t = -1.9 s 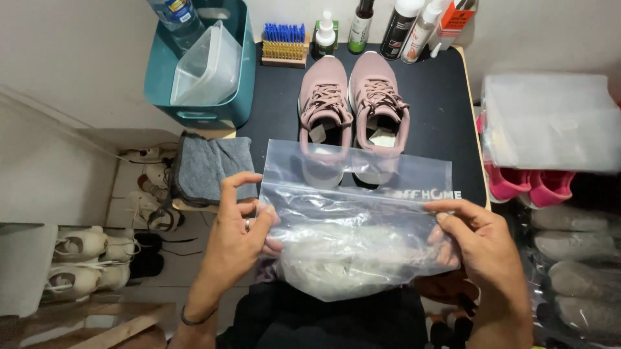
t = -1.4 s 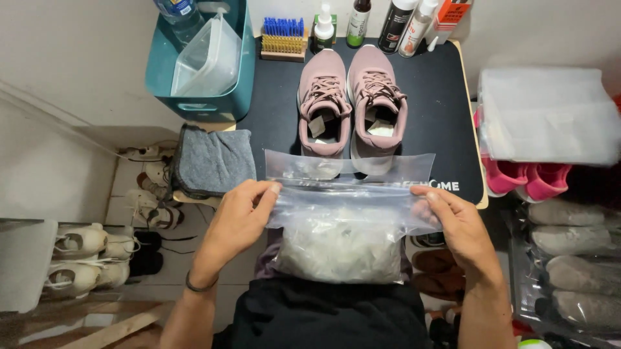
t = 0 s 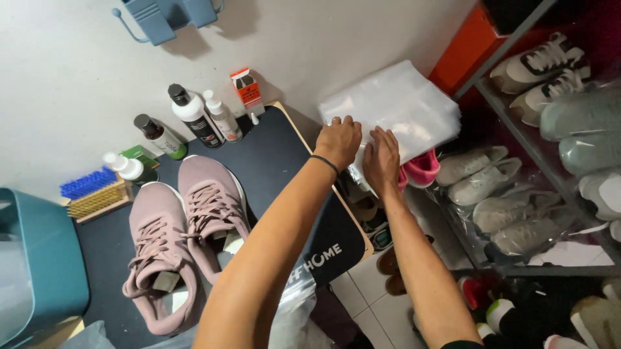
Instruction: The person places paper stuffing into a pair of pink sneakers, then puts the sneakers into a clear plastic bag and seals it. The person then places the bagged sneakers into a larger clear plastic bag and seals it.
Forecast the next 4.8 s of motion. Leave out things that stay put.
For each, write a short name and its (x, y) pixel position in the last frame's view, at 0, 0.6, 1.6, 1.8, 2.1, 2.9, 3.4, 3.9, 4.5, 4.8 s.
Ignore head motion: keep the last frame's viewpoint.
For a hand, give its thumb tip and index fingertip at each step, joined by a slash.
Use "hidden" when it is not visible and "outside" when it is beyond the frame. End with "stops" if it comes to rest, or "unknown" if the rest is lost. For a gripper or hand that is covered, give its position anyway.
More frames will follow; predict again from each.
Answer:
clear plastic zip bag with handle cutout: (393, 111) (395, 105) (390, 89) (389, 79) (383, 67) (376, 39) (389, 19) (343, 11) (320, 177) (331, 160)
left hand: (348, 149)/(349, 132) (356, 122)/(354, 125) (344, 72)/(346, 74) (349, 74)/(351, 72) (345, 76)/(349, 76) (327, 39)/(317, 60) (335, 11)/(344, 2) outside (248, 129)/(230, 103) (176, 159)/(179, 146)
right hand: (369, 145)/(371, 133) (389, 141)/(386, 125) (343, 139)/(359, 120) (336, 133)/(349, 109) (328, 131)/(338, 107) (332, 128)/(336, 98) (328, 129)/(333, 100) (368, 90)/(383, 85) (371, 124)/(349, 119) (488, 50)/(474, 55)

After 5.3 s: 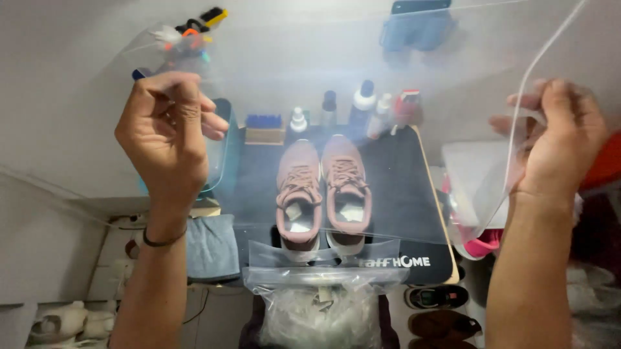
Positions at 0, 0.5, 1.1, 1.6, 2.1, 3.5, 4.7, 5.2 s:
clear zip bag filled with white packets: (323, 302) (323, 302) (323, 302) (327, 308) (328, 304) (327, 329) (372, 249) (457, 152)
clear plastic zip bag with handle cutout: (349, 121) (279, 188) (286, 183) (277, 179) stops
left hand: (192, 80)/(200, 86) (153, 144)/(138, 146) (179, 180)/(166, 185) (254, 291)/(244, 298) (256, 291)/(254, 293) outside/(273, 327) outside/(301, 268) (437, 162)/(416, 165)
right hand: (554, 82)/(541, 89) (373, 142)/(375, 147) (397, 145)/(410, 141) (410, 236)/(406, 254) (381, 292)/(382, 296) outside/(359, 317) (416, 320)/(406, 267) (530, 177)/(506, 174)

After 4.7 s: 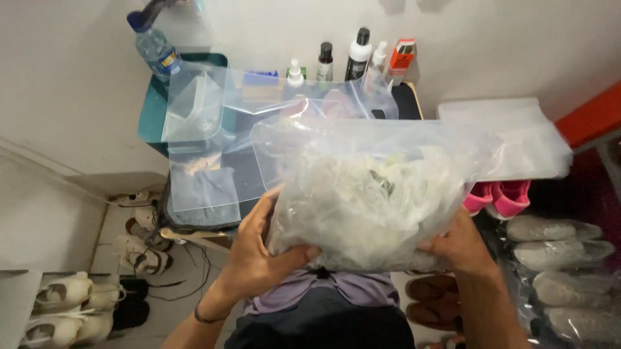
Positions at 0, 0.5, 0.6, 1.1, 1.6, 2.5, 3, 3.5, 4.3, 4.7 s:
clear zip bag filled with white packets: (369, 194) (459, 87) (483, 83) (526, 91) (517, 106) (502, 117) stops
clear plastic zip bag with handle cutout: (252, 126) (252, 126) (252, 126) (252, 126) (252, 126) (252, 126) (275, 139) (271, 132) (258, 148) (259, 145)
left hand: (317, 249)/(301, 184) (428, 83)/(408, 94) (462, 67)/(435, 83) (513, 86)/(472, 98) (518, 105)/(470, 119) (509, 91)/(500, 72) (353, 123)/(352, 98) (352, 68)/(346, 78) (338, 70)/(317, 74) (326, 68)/(319, 81)
right hand: (411, 234)/(401, 200) (517, 98)/(495, 103) (552, 88)/(523, 94) (593, 102)/(567, 103) (557, 107)/(566, 124) (461, 99)/(466, 99) (384, 92)/(380, 99) (355, 90)/(370, 95) (333, 82)/(337, 81) (328, 71)/(325, 69)

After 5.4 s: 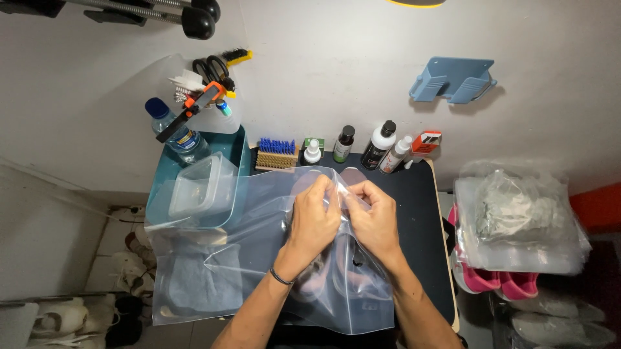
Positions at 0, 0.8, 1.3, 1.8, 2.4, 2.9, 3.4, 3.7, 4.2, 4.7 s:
clear plastic zip bag with handle cutout: (267, 245) (268, 243) (281, 245) (279, 244) (281, 226) (287, 228) (285, 229) (285, 226) (286, 228) (285, 222)
left hand: (335, 190)/(330, 202) (348, 193)/(333, 176) (351, 169)/(347, 178) (353, 167)/(350, 182) (349, 142)/(349, 160) (349, 146)/(349, 161) (347, 151)/(347, 166) (343, 150)/(344, 165) (347, 147)/(348, 163) (339, 139)/(335, 159)
right hand: (345, 194)/(342, 195) (346, 199)/(351, 193) (350, 198)/(356, 188) (347, 203)/(356, 190) (352, 248)/(356, 201) (361, 258)/(374, 192) (362, 235)/(389, 226) (374, 250)/(371, 232) (380, 266)/(358, 264) (407, 282)/(362, 288)

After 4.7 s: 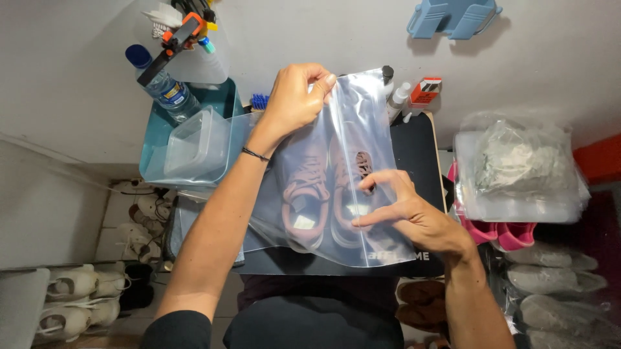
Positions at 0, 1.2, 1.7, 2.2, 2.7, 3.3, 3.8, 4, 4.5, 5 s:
clear plastic zip bag with handle cutout: (281, 179) (278, 192) (271, 205) (257, 199) (250, 198) (245, 194) (253, 201) (255, 207) (262, 201) (263, 200)
pink sneaker with white sole: (353, 186) (353, 186) (353, 186) (353, 186) (353, 186) (352, 178) (426, 170) (430, 165) (424, 150) (469, 157)
left hand: (330, 79)/(327, 101) (323, 97)/(323, 116) (327, 114)/(325, 95) (311, 179)/(304, 164) (295, 166)/(291, 159) (296, 174)/(291, 149) (312, 179)/(302, 154) (322, 180)/(310, 158) (330, 176)/(318, 154) (331, 175)/(322, 155)
right hand: (401, 222)/(356, 228) (372, 204)/(368, 182) (328, 170)/(338, 143) (330, 174)/(343, 148) (387, 169)/(381, 162) (324, 226)/(372, 197) (418, 190)/(477, 158) (423, 178)/(501, 152) (393, 176)/(429, 154) (432, 173)/(470, 161)

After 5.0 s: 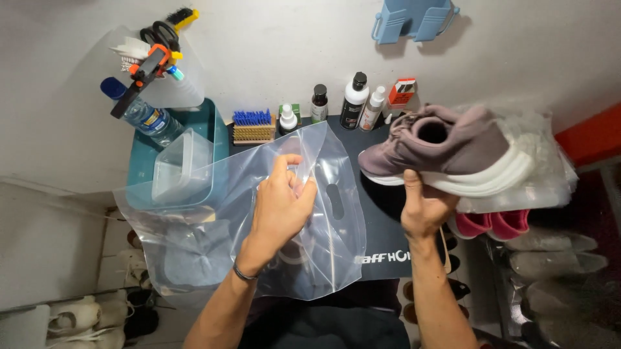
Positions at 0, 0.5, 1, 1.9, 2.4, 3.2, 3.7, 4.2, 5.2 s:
clear plastic zip bag with handle cutout: (245, 215) (242, 214) (244, 212) (278, 233) (295, 243) (288, 257) (280, 245) (274, 240) (281, 226)
pink sneaker with white sole: (441, 153) (392, 159) (371, 173) (375, 173) (348, 181) (311, 193) (286, 200) (275, 195) (263, 186)
left hand: (310, 183)/(300, 164) (302, 165)/(296, 141) (316, 162)/(315, 133) (306, 174)/(302, 143) (310, 179)/(314, 164) (318, 190)/(326, 167) (330, 182)/(332, 162) (333, 192)/(337, 161) (313, 166)/(324, 143)
right hand: (411, 172)/(445, 156) (383, 182)/(406, 146) (369, 190)/(386, 145) (354, 183)/(363, 149) (352, 198)/(364, 156) (329, 217)/(350, 144) (318, 197)/(331, 153) (322, 181)/(333, 156) (297, 262)/(306, 229)

